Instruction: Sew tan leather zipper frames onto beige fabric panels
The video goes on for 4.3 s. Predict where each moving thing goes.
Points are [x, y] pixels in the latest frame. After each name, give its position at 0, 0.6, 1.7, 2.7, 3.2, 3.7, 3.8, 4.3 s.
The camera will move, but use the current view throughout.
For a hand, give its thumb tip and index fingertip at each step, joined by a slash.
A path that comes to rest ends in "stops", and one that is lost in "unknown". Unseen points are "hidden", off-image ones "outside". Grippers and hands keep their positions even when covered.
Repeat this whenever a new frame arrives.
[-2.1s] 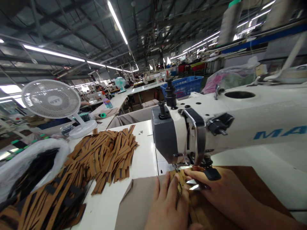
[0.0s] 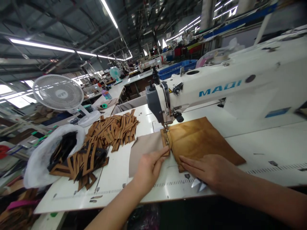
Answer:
tan and beige panel with zipper frame: [170, 148] [169, 148] [166, 134] [163, 131] stops
metal thread snips: [199, 183] [198, 186] [185, 156] [177, 145] [179, 142] [178, 144] [178, 145] [177, 147]
left hand: [166, 160]/[174, 151] [176, 171]/[180, 161] [170, 147]/[172, 141] [165, 138]/[171, 136] stops
right hand: [200, 168]/[181, 164] [199, 168]/[181, 165] [185, 145]/[172, 145] [176, 137]/[172, 142] [181, 140]/[173, 144] [181, 140]/[174, 143] [178, 138]/[174, 142] [174, 139]/[172, 143]

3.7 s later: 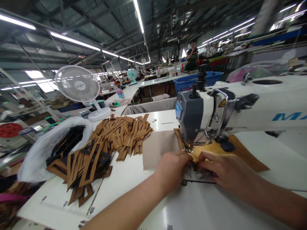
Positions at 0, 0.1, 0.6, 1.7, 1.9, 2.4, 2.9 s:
metal thread snips: [205, 174] [206, 176] [207, 180] [213, 188] [212, 185] [210, 180] [217, 190]
right hand: [211, 168]/[199, 170] [208, 165]/[199, 169] [206, 168]/[198, 170] [208, 175]/[202, 176] [208, 172]/[202, 172] [205, 165]/[199, 171] [205, 173]/[201, 176]

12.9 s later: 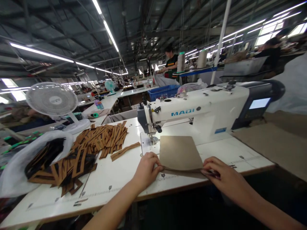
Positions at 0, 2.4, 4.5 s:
tan leather zipper frame: [126, 150] [126, 150] [133, 155]
left hand: [160, 168]/[161, 169] [186, 181]/[169, 147] [144, 169]/[140, 157]
right hand: [203, 170]/[204, 175] [173, 158]/[163, 153] [171, 158]/[161, 152]

